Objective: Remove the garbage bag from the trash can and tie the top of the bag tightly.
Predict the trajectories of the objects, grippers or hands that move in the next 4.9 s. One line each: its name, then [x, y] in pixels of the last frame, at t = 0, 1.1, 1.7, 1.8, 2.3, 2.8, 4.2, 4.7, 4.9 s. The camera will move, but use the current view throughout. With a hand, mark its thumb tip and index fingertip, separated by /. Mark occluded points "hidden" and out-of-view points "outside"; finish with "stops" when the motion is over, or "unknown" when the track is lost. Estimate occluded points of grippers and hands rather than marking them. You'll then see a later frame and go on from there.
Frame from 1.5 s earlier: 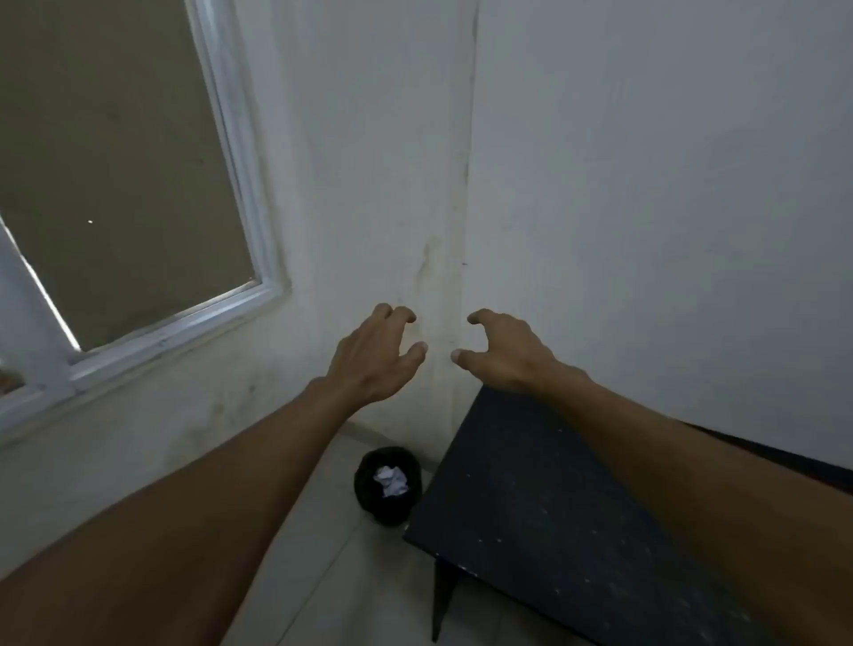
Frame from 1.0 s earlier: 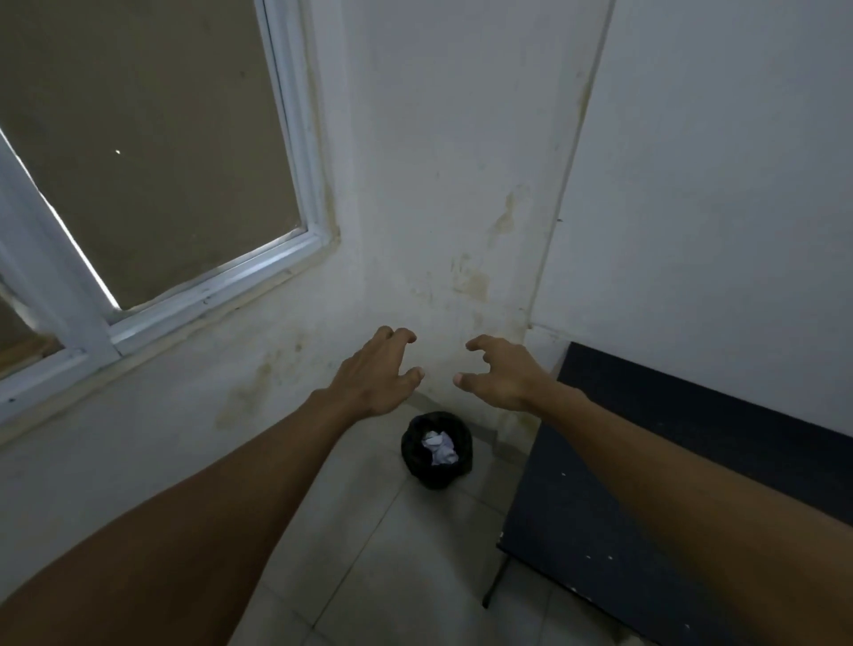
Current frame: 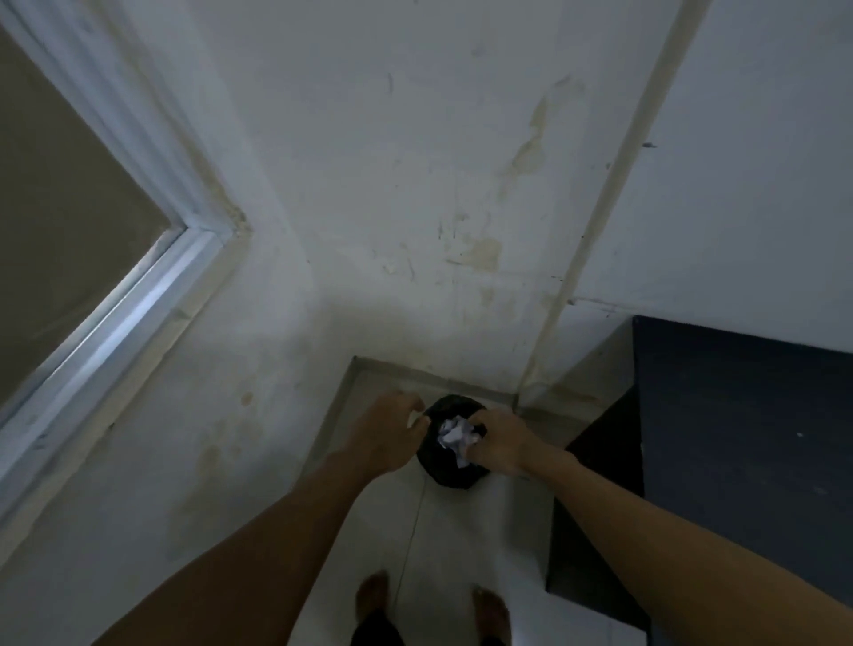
left hand: [425, 412]/[417, 405] [418, 449]/[420, 452] [418, 444]/[419, 449] [418, 445]/[420, 449] [415, 452]/[416, 451] [429, 438]/[432, 439] [437, 413]/[443, 418] [445, 421]/[448, 417] [445, 422]/[453, 427]
right hand: [463, 447]/[473, 449] [443, 469]/[444, 471] [463, 458]/[463, 454] [464, 460]/[463, 455] [442, 466]/[451, 461] [454, 475]/[454, 465] [486, 446]/[490, 456] [486, 440]/[487, 439] [487, 436]/[483, 439]

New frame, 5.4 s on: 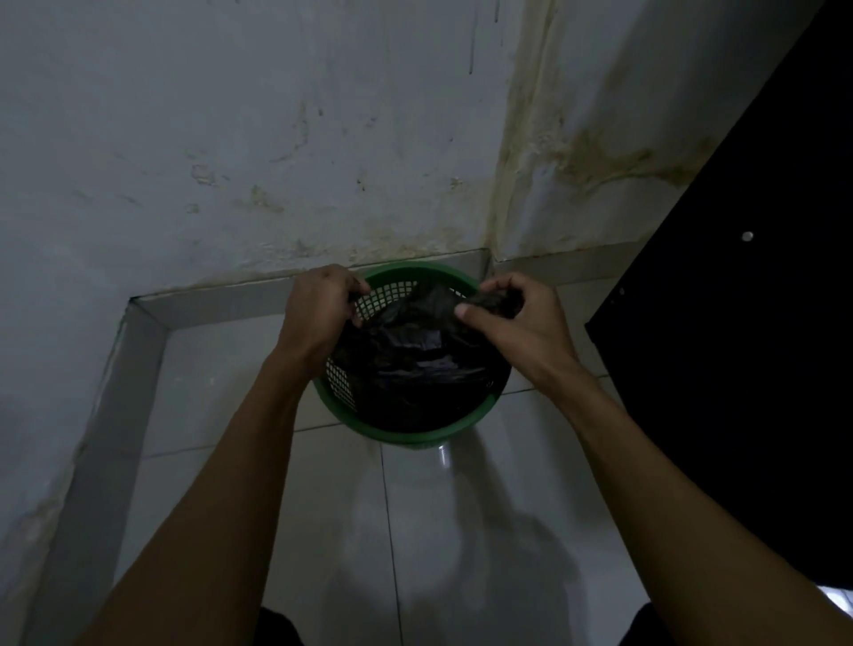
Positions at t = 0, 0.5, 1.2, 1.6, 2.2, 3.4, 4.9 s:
black garbage bag with crumpled paper: [420, 360] [417, 367] [400, 374] [406, 354] [433, 358] [406, 356] [411, 364]
left hand: [351, 284]/[369, 293] [346, 338]/[358, 327] [404, 273]/[426, 264] [343, 277]/[347, 200] [446, 325]/[438, 308] [381, 241]/[381, 260] [368, 246]/[380, 248]
right hand: [458, 305]/[479, 295] [467, 348]/[473, 335] [396, 331]/[402, 319] [406, 318]/[415, 277] [428, 275]/[427, 253] [400, 309]/[400, 316] [398, 294]/[378, 277]

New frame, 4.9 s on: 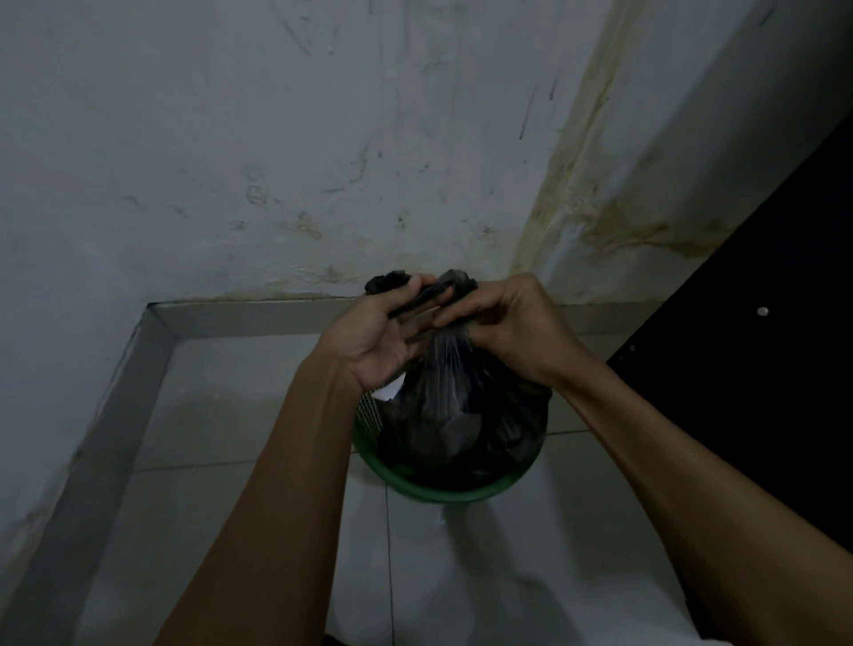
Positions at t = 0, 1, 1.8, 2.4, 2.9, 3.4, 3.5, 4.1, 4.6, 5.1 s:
black garbage bag with crumpled paper: [456, 400] [450, 416] [475, 411] [471, 413] [471, 403] [479, 396] [482, 397] [475, 402] [469, 391] [465, 388]
left hand: [423, 282]/[437, 285] [441, 325]/[444, 328] [457, 328]/[453, 343] [473, 318]/[490, 304] [480, 315]/[494, 295] [474, 322]/[502, 308] [484, 319]/[506, 299] [493, 307]/[480, 292] [462, 311]/[456, 309] [450, 322]/[442, 338]
right hand: [450, 330]/[435, 313] [458, 353]/[466, 354] [482, 335]/[492, 325] [505, 322]/[525, 332] [524, 343]/[494, 310] [496, 332]/[478, 302] [500, 327]/[489, 301] [517, 287]/[468, 291] [494, 307]/[458, 311] [476, 313]/[450, 323]

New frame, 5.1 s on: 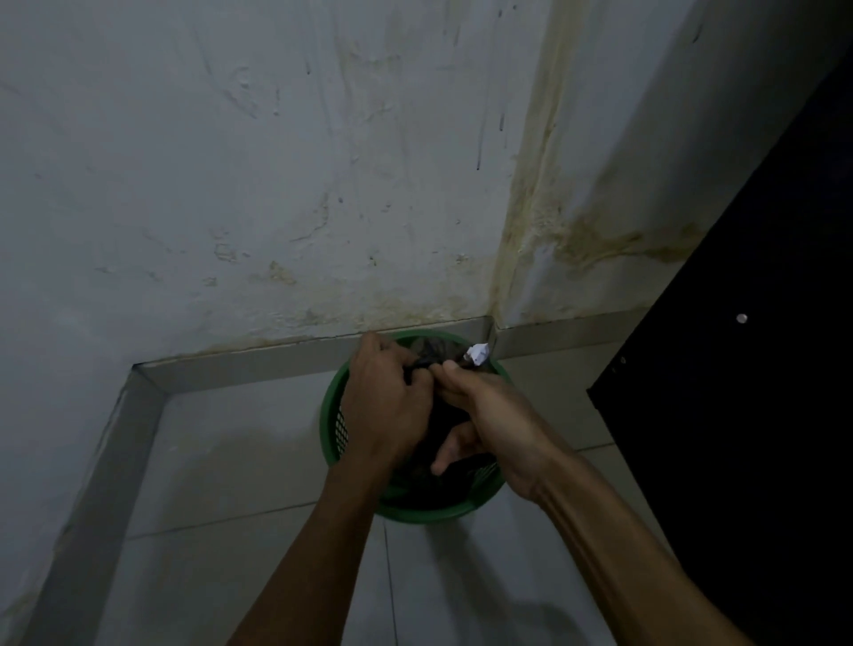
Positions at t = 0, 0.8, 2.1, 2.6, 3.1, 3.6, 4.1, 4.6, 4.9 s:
black garbage bag with crumpled paper: [437, 433] [443, 439] [457, 443] [455, 443] [443, 439] [445, 434] [448, 426] [445, 387] outside
left hand: [419, 363]/[413, 381] [430, 378]/[447, 377] [470, 386]/[463, 370] [471, 371]/[478, 360] [445, 401]/[426, 374] [427, 385]/[425, 384] [425, 407]/[413, 374] [396, 318]/[397, 322] outside
right hand: [439, 357]/[412, 370] [427, 388]/[430, 367] [449, 365]/[447, 372] [465, 352]/[446, 354] [468, 336]/[469, 346] [466, 393]/[459, 355] [469, 377]/[473, 359] [479, 315]/[479, 295] outside

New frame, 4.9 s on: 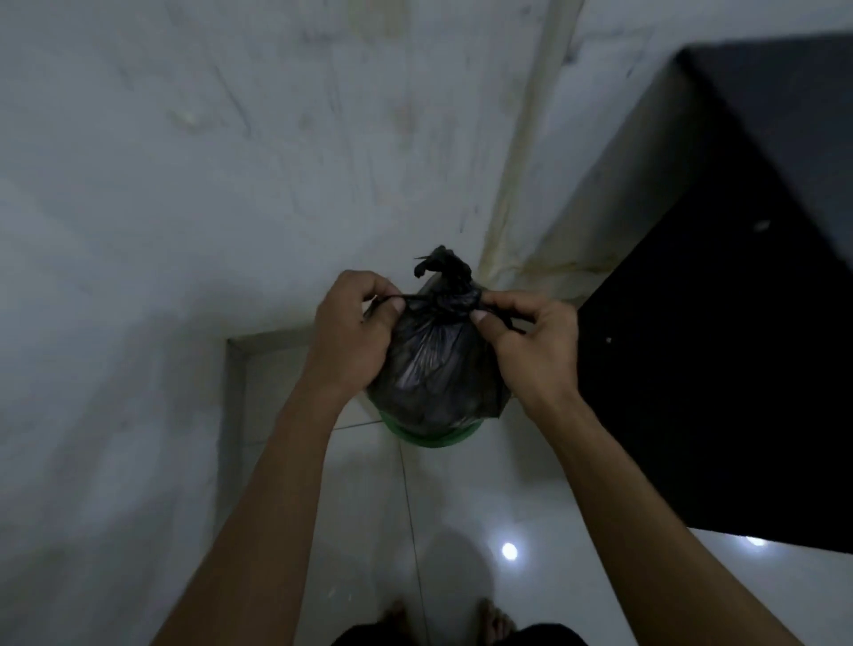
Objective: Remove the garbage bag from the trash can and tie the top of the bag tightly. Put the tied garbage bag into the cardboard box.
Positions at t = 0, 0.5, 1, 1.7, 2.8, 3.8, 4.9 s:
black garbage bag with crumpled paper: [435, 360] hidden hidden hidden hidden outside outside

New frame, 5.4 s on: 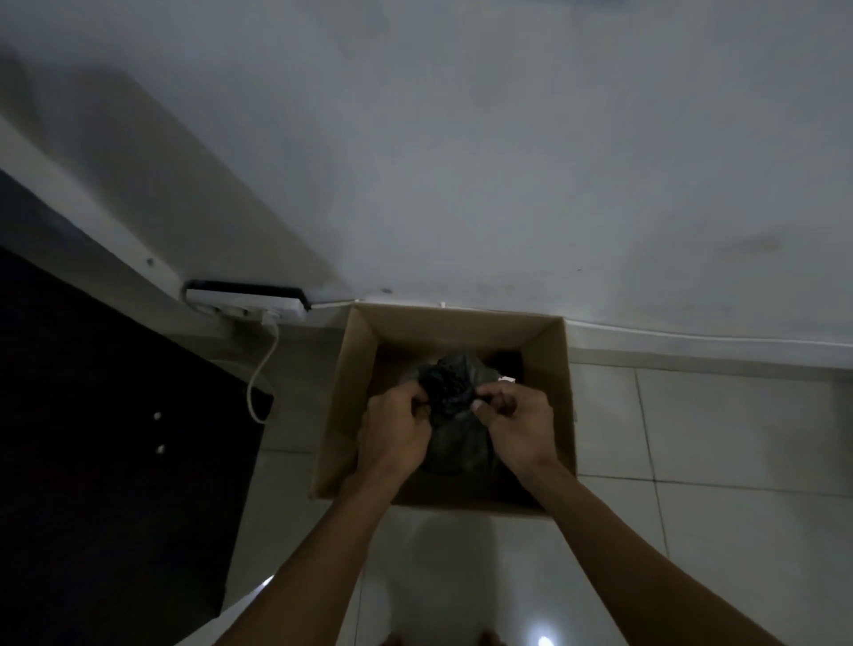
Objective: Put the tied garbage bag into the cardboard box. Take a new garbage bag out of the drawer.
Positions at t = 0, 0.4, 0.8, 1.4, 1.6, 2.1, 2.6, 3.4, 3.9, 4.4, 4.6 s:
black garbage bag with crumpled paper: [453, 420] [444, 418] [448, 415] [444, 399] [444, 399] [444, 399] [444, 399] [444, 399] [444, 399] hidden hidden
left hand: [423, 403]/[432, 399] [421, 403]/[430, 402] [430, 421]/[428, 397] [428, 436]/[419, 428] unknown
right hand: [475, 402]/[473, 392] [458, 400]/[460, 392] [462, 420]/[470, 397] [526, 472]/[525, 418] unknown

